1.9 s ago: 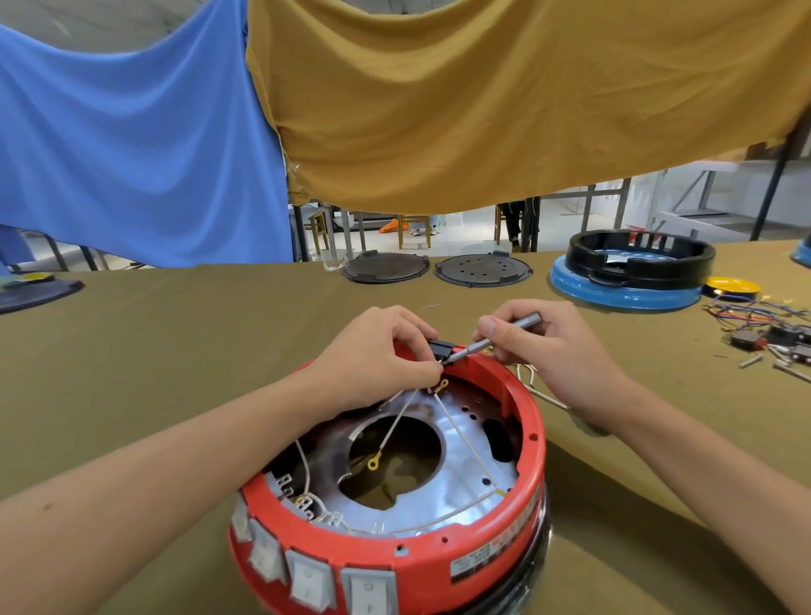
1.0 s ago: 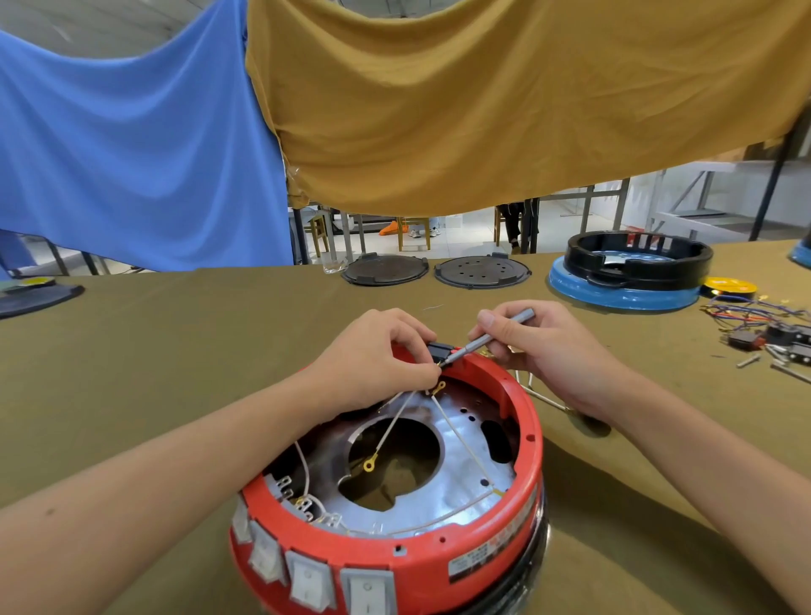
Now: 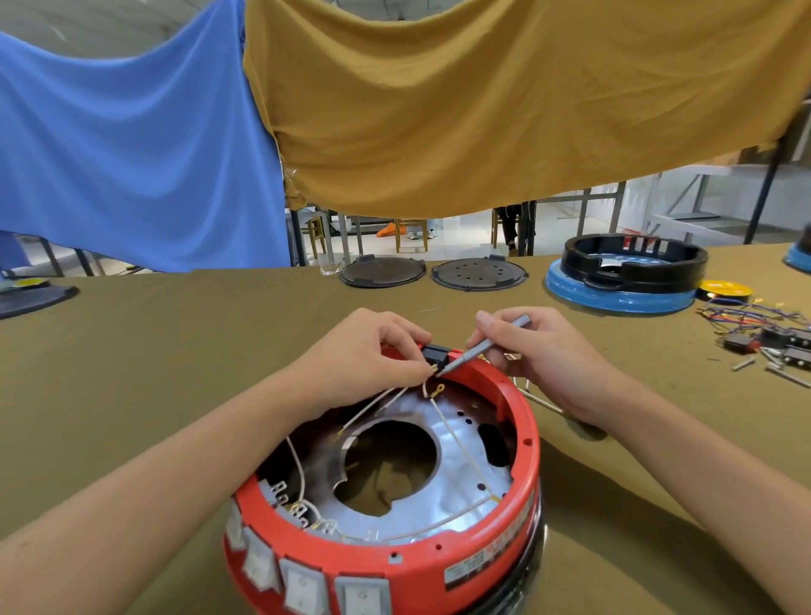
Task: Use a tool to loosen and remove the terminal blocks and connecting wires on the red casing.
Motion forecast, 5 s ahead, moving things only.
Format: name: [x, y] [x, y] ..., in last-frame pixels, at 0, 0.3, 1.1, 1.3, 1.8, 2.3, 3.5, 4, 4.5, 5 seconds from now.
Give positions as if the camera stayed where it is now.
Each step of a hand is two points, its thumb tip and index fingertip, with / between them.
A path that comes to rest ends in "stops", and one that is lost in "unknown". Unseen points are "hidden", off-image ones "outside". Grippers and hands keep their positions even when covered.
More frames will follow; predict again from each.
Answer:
red round casing: [384, 482] [384, 482] [384, 482] [384, 482] [384, 482] [384, 482] [380, 467] [424, 466] [441, 466] [462, 456]
gray metal pick tool: [485, 344] [498, 310] [470, 300] [469, 303] [470, 302] [546, 285] [487, 308] [475, 322] [480, 313] [464, 310]
short white wire with terminals: [374, 403] [381, 366] [409, 327] [411, 326] [418, 319] [496, 286] [518, 373] hidden hidden hidden
left hand: [431, 370]/[432, 379] [413, 318]/[409, 334] [394, 292]/[400, 299] [399, 304]/[414, 290] [395, 294]/[408, 282] [401, 304]/[401, 278] [355, 362]/[393, 350] [369, 358]/[388, 357] [367, 361]/[400, 345] [356, 366]/[380, 356]
right hand: [474, 311]/[464, 347] [507, 279]/[476, 306] [443, 325]/[445, 302] [437, 336]/[441, 306] [442, 327]/[443, 302] [512, 299]/[515, 287] [490, 294]/[468, 308] [469, 311]/[452, 320] [476, 300]/[458, 313] [461, 298]/[447, 310]

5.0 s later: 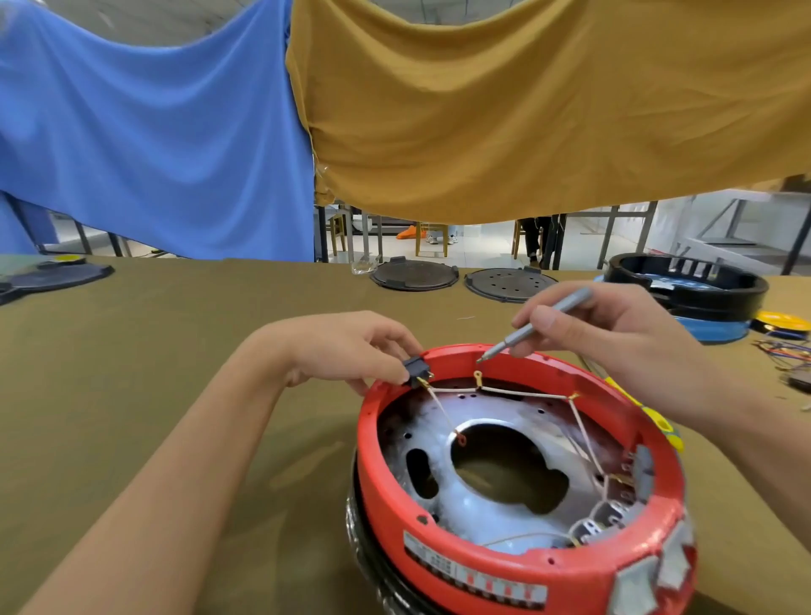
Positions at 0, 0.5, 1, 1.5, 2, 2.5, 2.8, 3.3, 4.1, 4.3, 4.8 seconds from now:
red round casing: [520, 479] [522, 488] [454, 499] stops
gray metal pick tool: [536, 325] [522, 331] [550, 343] [557, 372] [561, 381] [557, 377] [557, 384] [559, 372] stops
short white wire with terminals: [442, 411] [442, 411] [442, 411] [476, 420] [471, 422] [473, 424] [469, 424] [468, 424] [467, 425] [463, 426] [460, 428]
left hand: [404, 372]/[427, 364] [452, 372]/[461, 351] [455, 377]/[467, 353] [489, 399]/[488, 406] [501, 399]/[489, 406] [499, 403]/[490, 410] [496, 403]/[489, 411] [499, 403]/[489, 414] [497, 405]/[487, 414] stops
right hand: [536, 312]/[515, 323] [517, 315]/[508, 332] [528, 335]/[527, 344] [526, 373]/[523, 373] [536, 383]/[529, 379] [534, 373]/[531, 378] [534, 388]/[524, 380] [545, 372]/[535, 373] [542, 380]/[529, 372] [544, 376]/[532, 374] [544, 372]/[530, 374]

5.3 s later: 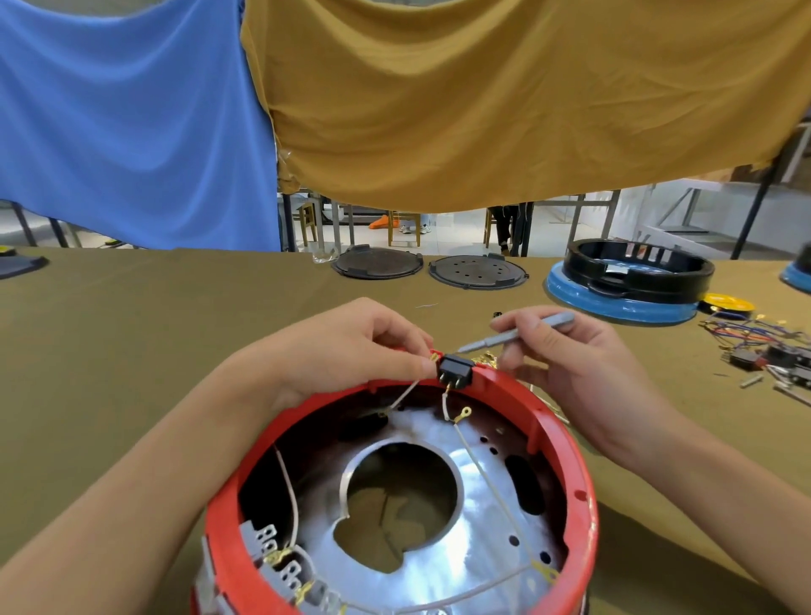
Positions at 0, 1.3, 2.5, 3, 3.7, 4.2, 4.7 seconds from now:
red round casing: [399, 493] [399, 493] [402, 487] [423, 483] [432, 485] [418, 489] [435, 491]
gray metal pick tool: [517, 332] [531, 305] [514, 323] [507, 329] [509, 326] stops
short white wire with terminals: [407, 391] [488, 323] [538, 388] hidden hidden hidden hidden
left hand: [442, 371]/[435, 379] [426, 343]/[432, 318] [364, 367]/[386, 357] [367, 379]/[358, 360] [331, 408]/[348, 376] [329, 373]/[346, 343] [390, 364]/[396, 341]
right hand: [521, 315]/[493, 324] [490, 331]/[501, 307] [514, 326]/[492, 314] [505, 332]/[480, 316] [496, 353]/[480, 321] [499, 347]/[484, 315] [502, 347]/[485, 323]

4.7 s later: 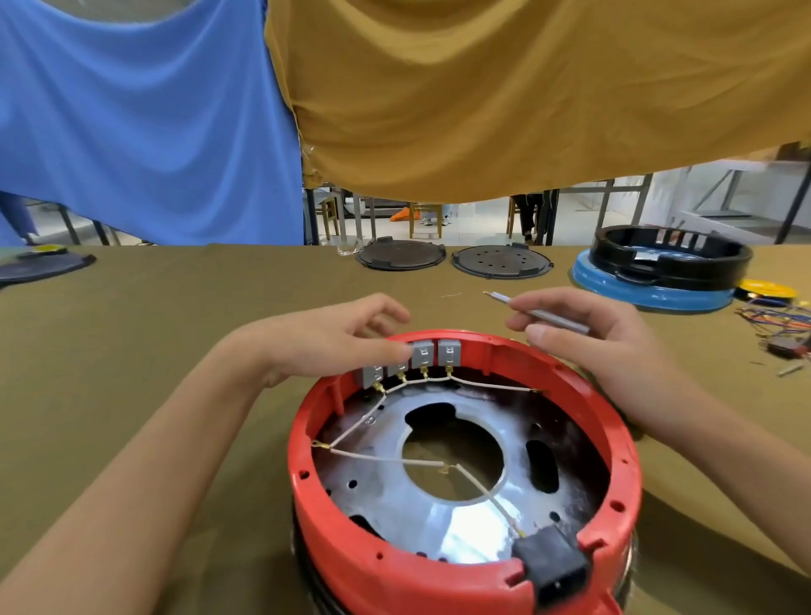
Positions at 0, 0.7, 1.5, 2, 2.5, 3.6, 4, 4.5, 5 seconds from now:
gray metal pick tool: [540, 313] [534, 321] [491, 303] [469, 329] [469, 330] [463, 321] stops
long white multi-terminal wire harness: [409, 383] [409, 383] [461, 378] stops
left hand: [417, 349]/[422, 328] [407, 347]/[427, 343] [431, 388]/[424, 389] [433, 386]/[429, 388] [434, 385]/[436, 384] stops
right hand: [527, 332]/[510, 309] [526, 329]/[503, 315] [476, 277]/[480, 305] [445, 316]/[465, 337] [440, 331]/[455, 345] [437, 310]/[460, 331] [442, 315]/[453, 335] [442, 308]/[458, 329] [439, 300]/[458, 325]

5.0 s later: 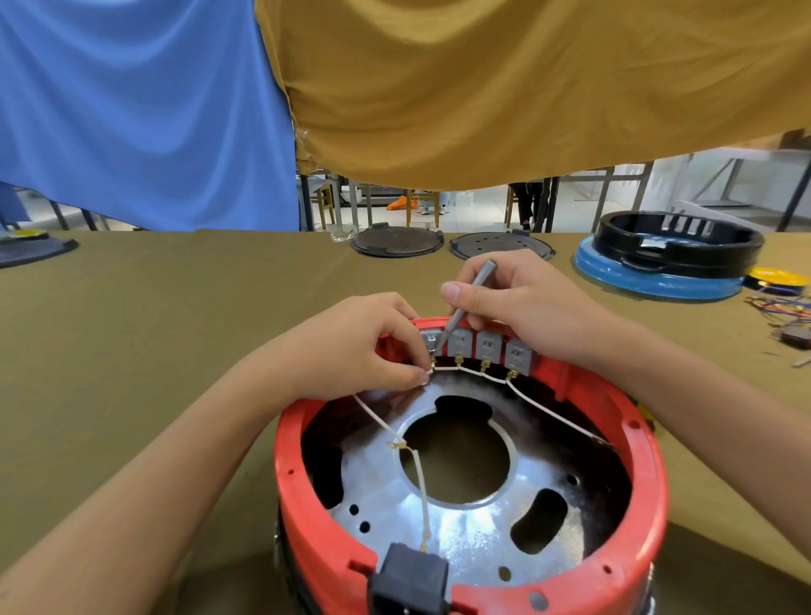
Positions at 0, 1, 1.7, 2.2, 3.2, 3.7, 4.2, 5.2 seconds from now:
right hand: [438, 285]/[458, 312] [439, 283]/[454, 310] [430, 301]/[453, 327] [438, 284]/[456, 311] [436, 278]/[457, 308] [441, 302]/[451, 319] [440, 285]/[455, 312] [431, 284]/[449, 309]

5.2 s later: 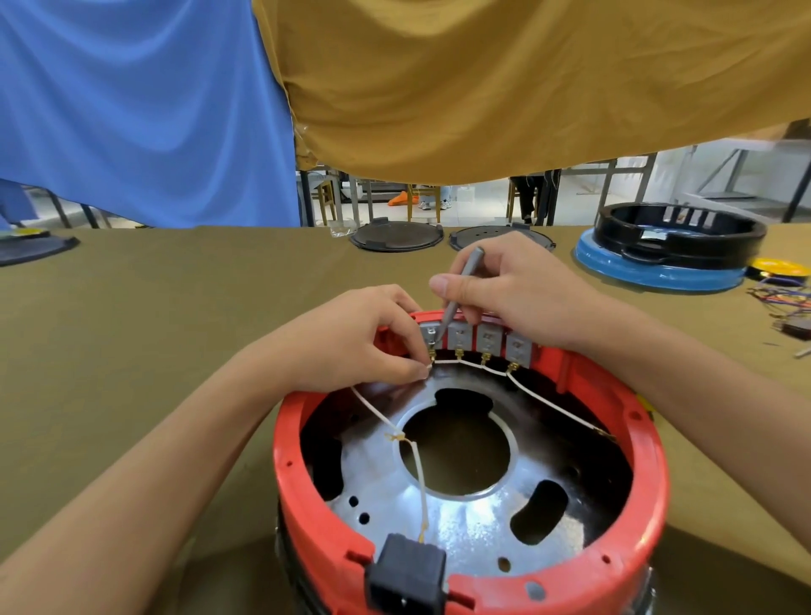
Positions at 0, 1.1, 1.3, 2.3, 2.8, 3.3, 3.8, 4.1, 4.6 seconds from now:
gray metal pick tool: [457, 297] [464, 296] [464, 302] [482, 313] [481, 307] [479, 311] [477, 300] [479, 304] [476, 310]
left hand: [431, 373]/[437, 371] [434, 380]/[434, 375] [435, 377]/[435, 365] [436, 380]/[447, 373] [437, 383]/[452, 375] stops
right hand: [427, 276]/[446, 301] [436, 271]/[453, 301] [437, 274]/[454, 304] [450, 307]/[462, 326] [446, 292]/[470, 321] [446, 301]/[461, 323] [443, 283]/[463, 312] [444, 294]/[463, 318] [441, 293]/[465, 322]

